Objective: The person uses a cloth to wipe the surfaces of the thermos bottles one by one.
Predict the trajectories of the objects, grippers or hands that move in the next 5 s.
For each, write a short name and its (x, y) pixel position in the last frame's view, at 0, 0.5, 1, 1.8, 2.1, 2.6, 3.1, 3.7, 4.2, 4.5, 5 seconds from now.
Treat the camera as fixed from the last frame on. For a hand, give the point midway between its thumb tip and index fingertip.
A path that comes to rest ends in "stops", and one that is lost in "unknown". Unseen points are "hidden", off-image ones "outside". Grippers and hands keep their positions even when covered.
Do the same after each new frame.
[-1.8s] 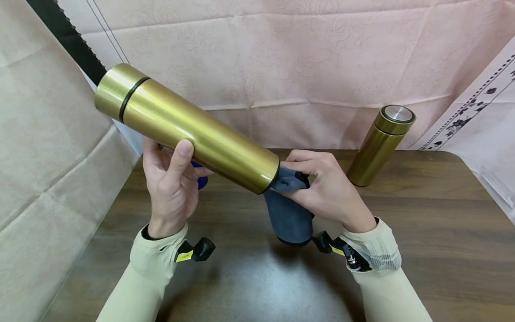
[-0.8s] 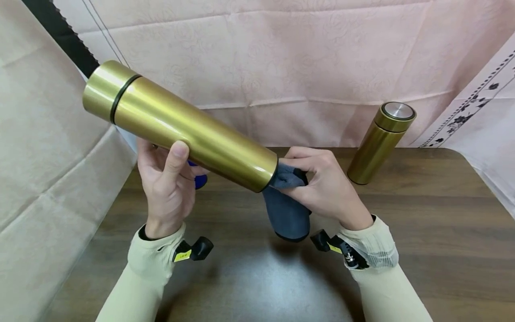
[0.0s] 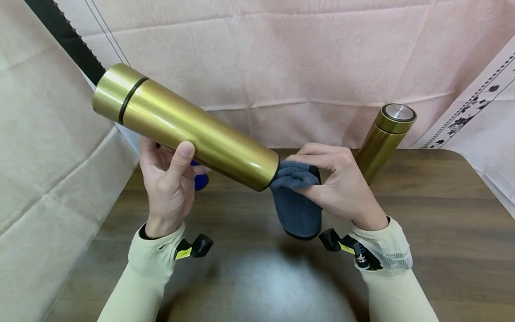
dark gray cloth: (297, 203) (291, 209) (295, 212) (294, 212) (296, 214) (299, 204) (296, 212) (299, 203) (297, 211) (303, 205) (291, 207)
left hand: (177, 132) (178, 135) (174, 133) (184, 135) (183, 133) (184, 135) (186, 137) (180, 139) (185, 135) (186, 133) (189, 136)
right hand: (280, 176) (271, 186) (276, 189) (275, 192) (275, 195) (281, 176) (275, 192) (282, 176) (278, 189) (284, 183) (277, 184)

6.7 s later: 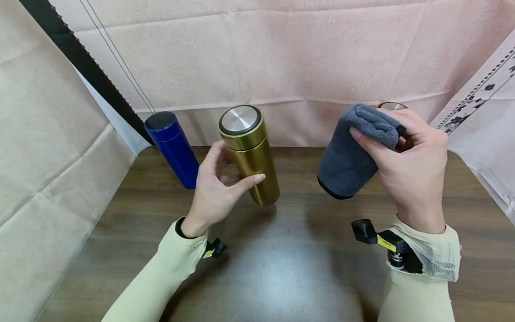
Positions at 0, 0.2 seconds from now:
gold thermos bottle: (251, 156) (261, 163)
left hand: (250, 160) (260, 165)

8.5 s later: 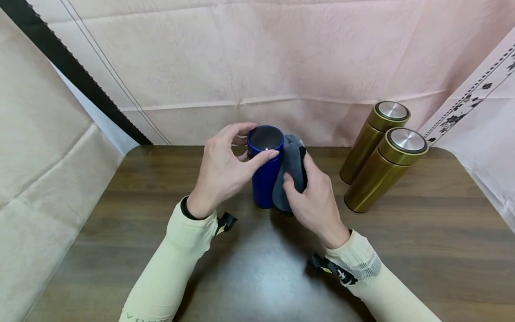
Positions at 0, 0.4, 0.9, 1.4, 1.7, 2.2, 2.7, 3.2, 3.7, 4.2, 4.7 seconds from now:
dark gray cloth: (289, 172) (284, 185) (283, 206) (286, 177) (274, 186) (266, 219) (280, 183) (269, 183) (253, 214) (262, 189) (285, 187)
right hand: (287, 160) (283, 187) (283, 188) (289, 164) (275, 191) (265, 216) (274, 185) (249, 190) (254, 212) (261, 189) (243, 181)

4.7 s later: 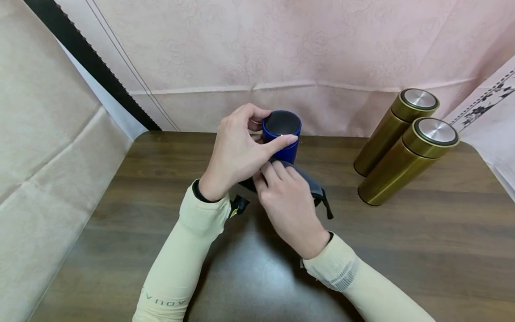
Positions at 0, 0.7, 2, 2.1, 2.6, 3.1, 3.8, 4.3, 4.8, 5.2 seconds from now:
dark gray cloth: (301, 179) (294, 199) (304, 162) (303, 160) (297, 190) (310, 171) (303, 165) (301, 180) (320, 156) (305, 161)
right hand: (257, 171) (259, 194) (299, 156) (297, 155) (287, 169) (304, 155) (294, 143) (291, 158) (312, 140) (294, 145)

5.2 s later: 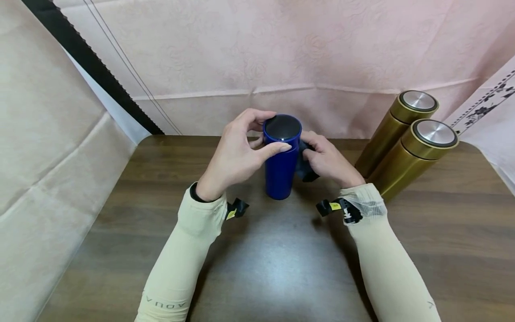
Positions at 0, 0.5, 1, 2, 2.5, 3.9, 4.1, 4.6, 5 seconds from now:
dark gray cloth: (305, 163) (300, 181) (317, 158) (303, 177) (310, 174) (313, 170) (312, 171) (323, 151) (322, 124)
left hand: (280, 131) (279, 132) (280, 131) (280, 132) (280, 132) (275, 144) (276, 150) stops
right hand: (293, 147) (286, 166) (307, 142) (293, 159) (301, 152) (309, 150) (304, 149) (316, 136) (325, 114)

